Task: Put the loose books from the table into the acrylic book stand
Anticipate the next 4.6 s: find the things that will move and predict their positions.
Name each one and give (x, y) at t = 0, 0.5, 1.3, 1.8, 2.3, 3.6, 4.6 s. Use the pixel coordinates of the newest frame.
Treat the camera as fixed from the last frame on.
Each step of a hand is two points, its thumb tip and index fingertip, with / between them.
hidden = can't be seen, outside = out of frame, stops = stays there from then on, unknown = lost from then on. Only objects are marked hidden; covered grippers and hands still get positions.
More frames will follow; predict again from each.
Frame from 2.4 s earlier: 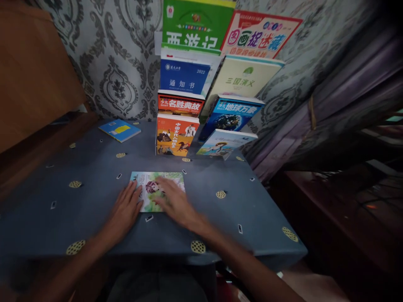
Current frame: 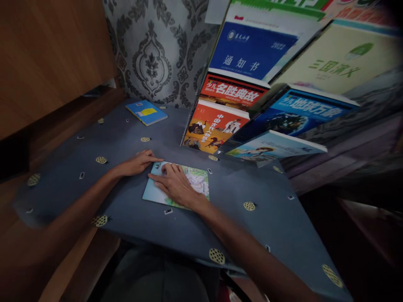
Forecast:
left hand: (152, 161)/(165, 161) (154, 162)/(162, 159) (156, 165)/(160, 157) (168, 177)/(171, 167) (161, 191)/(164, 174) (160, 179)/(159, 165) (156, 165)/(154, 153)
right hand: (154, 183)/(147, 174) (156, 172)/(156, 162) (198, 176)/(199, 168) (200, 177)/(199, 168) (203, 187)/(203, 183) (194, 172)/(184, 163) (213, 221)/(196, 210)

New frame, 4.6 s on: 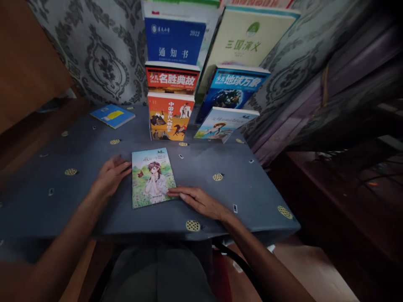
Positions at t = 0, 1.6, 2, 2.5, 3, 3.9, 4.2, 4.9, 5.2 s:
pale green book with girl illustration: (152, 176) (158, 151) (157, 155) (153, 156) (153, 155) (245, 116) (240, 105) (223, 119) (223, 120)
left hand: (127, 162)/(125, 152) (142, 156)/(144, 143) (143, 159)/(143, 149) (143, 160)/(142, 154) (146, 161)/(144, 156) (216, 124)/(219, 119) (211, 112)/(214, 108) (205, 121)/(201, 118) (203, 121)/(200, 115)
right hand: (179, 195)/(166, 191) (176, 155)/(172, 150) (175, 160)/(171, 153) (176, 161)/(171, 159) (179, 161)/(173, 157) (259, 121)/(254, 116) (255, 110)/(250, 105) (237, 125)/(235, 120) (237, 125)/(234, 122)

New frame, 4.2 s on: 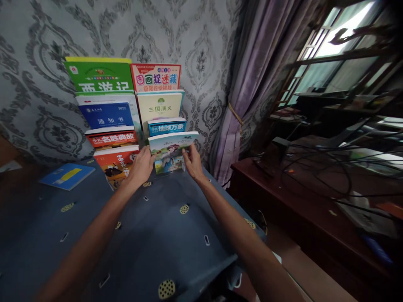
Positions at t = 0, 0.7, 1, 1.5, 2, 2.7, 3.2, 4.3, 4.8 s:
pale green book with girl illustration: (171, 148) (170, 156) stops
left hand: (155, 155)/(156, 152) (156, 162)/(153, 159) (155, 161)/(153, 157) (152, 163)/(151, 155) (152, 162)/(152, 156) (153, 162)/(152, 157) (152, 163)/(151, 154) (158, 184)/(160, 173) (157, 167)/(154, 159)
right hand: (183, 148)/(181, 144) (183, 157)/(181, 153) (184, 157)/(181, 155) (184, 158)/(181, 158) (184, 158)/(181, 157) (184, 158)/(181, 156) (185, 159)/(182, 156) (170, 166)/(166, 164) (179, 161)/(178, 159)

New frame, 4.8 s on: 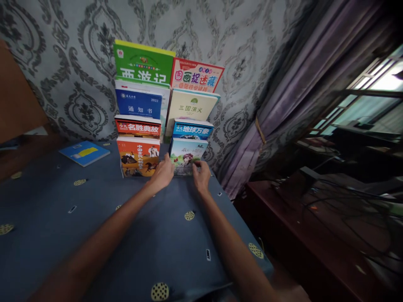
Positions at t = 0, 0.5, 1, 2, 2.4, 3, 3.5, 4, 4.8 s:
left hand: (171, 165)/(170, 157) (169, 163)/(170, 158) (166, 161)/(169, 156) (166, 160)/(168, 154) (167, 160)/(169, 154) (166, 160)/(168, 154) (166, 160)/(168, 155) (165, 166)/(168, 161) (97, 164)/(96, 160)
right hand: (194, 164)/(193, 162) (196, 164)/(200, 157) (198, 164)/(198, 157) (199, 164)/(198, 159) (198, 164)/(198, 159) (198, 164)/(198, 159) (199, 165)/(198, 159) (199, 164)/(198, 159) (198, 170)/(200, 164)

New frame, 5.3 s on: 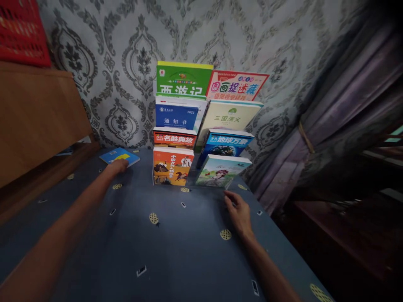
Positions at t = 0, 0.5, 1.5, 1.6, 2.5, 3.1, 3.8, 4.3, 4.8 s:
blue book with yellow heart: (120, 158) (119, 183) (148, 236) (148, 235) (148, 237) (150, 237) (156, 222) (150, 222) (155, 237)
left hand: (133, 167)/(132, 163) (135, 200)/(137, 194) (137, 209)/(144, 194) (137, 208)/(143, 195) (136, 229)/(135, 207) (151, 272)/(155, 238) (136, 227)/(137, 231) (131, 206)/(133, 217) (140, 224)/(141, 220)
right hand: (225, 196)/(222, 192) (215, 200)/(210, 198) (132, 239)/(131, 217) (138, 240)/(141, 215) (162, 232)/(166, 212) (163, 234)/(164, 215) (175, 233)/(175, 207) (168, 216)/(167, 207) (172, 218)/(176, 219)

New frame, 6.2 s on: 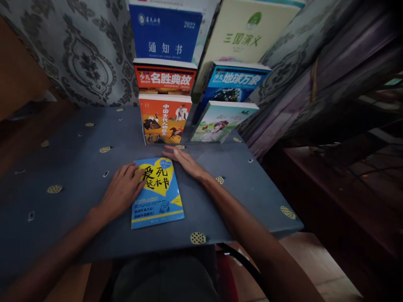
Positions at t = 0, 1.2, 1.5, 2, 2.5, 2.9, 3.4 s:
left hand: (146, 180)/(146, 172) (173, 224)/(189, 222) (160, 177)/(167, 183) (150, 171)/(159, 176) (151, 172)/(160, 178) (152, 174)/(162, 180) (164, 196)/(155, 171)
right hand: (173, 150)/(163, 146) (172, 150)/(162, 148) (163, 174)/(157, 164) (149, 230)/(147, 205) (132, 271)/(135, 228) (166, 260)/(165, 223) (176, 254)/(170, 227)

